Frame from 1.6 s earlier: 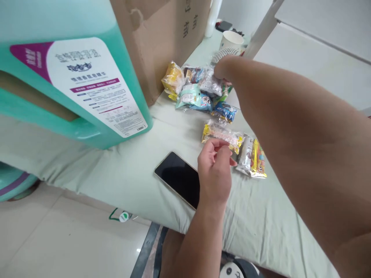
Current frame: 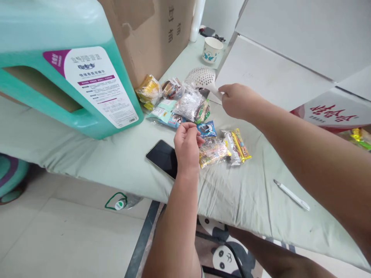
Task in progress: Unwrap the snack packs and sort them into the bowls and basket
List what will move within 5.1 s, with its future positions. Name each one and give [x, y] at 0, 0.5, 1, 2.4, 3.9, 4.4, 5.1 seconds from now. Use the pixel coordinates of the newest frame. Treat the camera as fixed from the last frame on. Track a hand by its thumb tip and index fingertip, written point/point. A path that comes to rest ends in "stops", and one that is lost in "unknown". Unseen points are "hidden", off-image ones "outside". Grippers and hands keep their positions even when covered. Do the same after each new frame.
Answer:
white slotted scoop: [204, 80] [203, 88] [203, 96] [312, 161] stops
white utility knife: [292, 195] [292, 195] [292, 195] [340, 201] [370, 203] outside [354, 214]
bundle of yellow and silver snack bars: [236, 147] [236, 147] [236, 147] [232, 132] [274, 183] [268, 171] [266, 158]
clear plastic wrap sheet: [236, 147] [236, 147] [236, 147] [232, 132] [277, 186] [272, 170] [270, 158]
pile of wrapped assorted snacks: [180, 105] [179, 107] [178, 109] [233, 122] stops
left hand: [198, 129]/[195, 128] [203, 128]/[201, 128] [204, 128]/[202, 128] [248, 154]/[254, 150] [294, 198]/[305, 183] [285, 187]/[300, 179] [286, 179]/[295, 168]

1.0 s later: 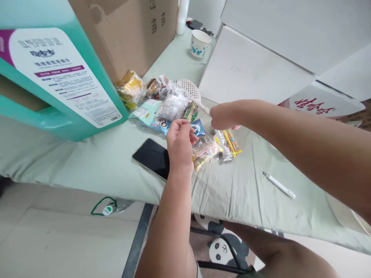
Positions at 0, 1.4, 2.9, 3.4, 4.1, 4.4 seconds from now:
white slotted scoop: [190, 92] [295, 153] stops
white utility knife: [279, 185] [320, 188] [345, 188] [348, 199] [332, 200] [321, 199]
bundle of yellow and silver snack bars: [227, 144] [223, 128] [262, 176] [257, 165] [255, 153] [252, 145]
clear plastic wrap sheet: [227, 144] [223, 128] [266, 178] [261, 163] [259, 152] [256, 143]
pile of wrapped assorted snacks: [163, 105] [220, 118] stops
left hand: [191, 125]/[189, 125] [238, 149]/[243, 145] [281, 189]/[290, 174] [272, 179]/[285, 171] [273, 171]/[280, 160] [282, 162]/[273, 148]
right hand: [204, 115]/[208, 114] [294, 186]/[287, 180] [299, 179]/[296, 183] [301, 183]/[289, 187] [289, 193]/[285, 202] [281, 195]/[281, 206]

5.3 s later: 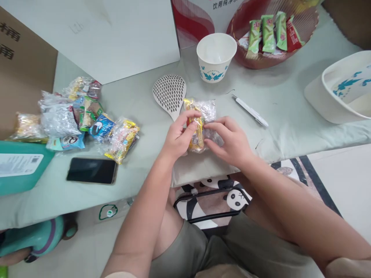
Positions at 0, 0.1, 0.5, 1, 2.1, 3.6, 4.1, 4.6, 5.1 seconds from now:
bundle of yellow and silver snack bars: [199, 124] [199, 123] [183, 116] [196, 134] [202, 133] [206, 133] [204, 125] [212, 121] [204, 121]
clear plastic wrap sheet: [203, 117] [203, 117] [190, 120] [187, 160] [202, 148] [196, 143] [188, 128] [192, 123] [174, 108]
left hand: [196, 122]/[200, 118] [196, 123]/[201, 118] [173, 107]/[170, 105] [203, 139]/[196, 111] [206, 142]/[199, 117] [184, 118]/[187, 121] [173, 110]/[175, 113] [154, 103]/[158, 107] [145, 100]/[146, 108]
right hand: [207, 139]/[202, 128] [207, 137]/[203, 134] [207, 147]/[203, 150] [214, 135]/[216, 121] [214, 126]/[221, 114] [217, 137]/[205, 131] [215, 135]/[210, 137] [225, 138]/[226, 137] [225, 126]/[226, 114]

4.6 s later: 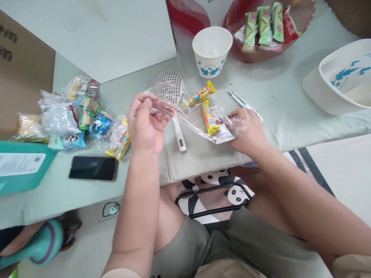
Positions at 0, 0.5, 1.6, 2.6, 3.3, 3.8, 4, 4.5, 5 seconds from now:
bundle of yellow and silver snack bars: [210, 116] [201, 116] [201, 110] [207, 98] [265, 27] stops
clear plastic wrap sheet: [188, 117] [168, 101] [141, 118] [129, 126] [144, 114] [173, 151] [185, 144] [206, 133] [194, 127]
left hand: [150, 98]/[154, 102] [139, 93]/[140, 101] [111, 110]/[108, 113] [95, 110]/[93, 114] [111, 99]/[109, 104] [148, 127]/[153, 141] [142, 95]/[160, 103] [176, 119]/[172, 116] [156, 109]/[158, 110]
right hand: [223, 132]/[224, 132] [222, 120]/[223, 108] [205, 128]/[209, 103] [210, 110]/[210, 95] [229, 76]/[228, 53] [203, 142]/[196, 124] [210, 116]/[213, 127] [242, 96]/[236, 103] [246, 96]/[232, 108]

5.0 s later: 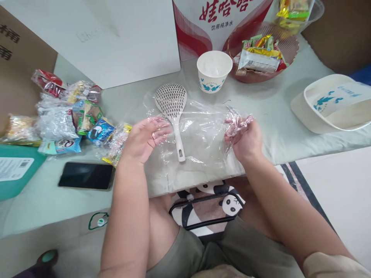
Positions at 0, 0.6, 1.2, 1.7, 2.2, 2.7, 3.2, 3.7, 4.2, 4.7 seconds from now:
clear plastic wrap sheet: [197, 139] [194, 131] [194, 127] [193, 132] [195, 129] [194, 135] [197, 132] [190, 131] [198, 131] [192, 127]
left hand: [163, 121]/[163, 121] [152, 125]/[154, 120] [150, 125]/[151, 124] [155, 116]/[155, 116] [152, 123]/[145, 129] [155, 126]/[148, 136] [151, 132]/[155, 129] [153, 121]/[144, 117] [162, 124]/[159, 119] [157, 121]/[143, 109]
right hand: [245, 114]/[232, 123] [237, 115]/[231, 113] [241, 115]/[242, 119] [234, 129]/[242, 135] [236, 119]/[239, 120] [233, 123]/[242, 118] [242, 117]/[247, 118] [221, 131]/[234, 108] [233, 126]/[238, 111] [219, 134]/[224, 130]

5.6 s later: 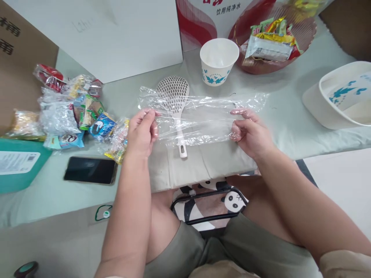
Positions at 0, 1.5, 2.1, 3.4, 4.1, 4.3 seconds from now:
clear plastic wrap sheet: [197, 118] [190, 126] [206, 129] [199, 133] [174, 135] [181, 137]
left hand: [157, 107]/[157, 116] [165, 123]/[156, 114] [198, 122]/[198, 118] [197, 114]/[201, 113] [150, 104]/[133, 97] [161, 108]/[142, 97]
right hand: [234, 125]/[234, 114] [230, 129]/[230, 128] [204, 140]/[204, 146] [200, 149]/[196, 138] [198, 176]/[199, 182] [210, 172]/[210, 188]

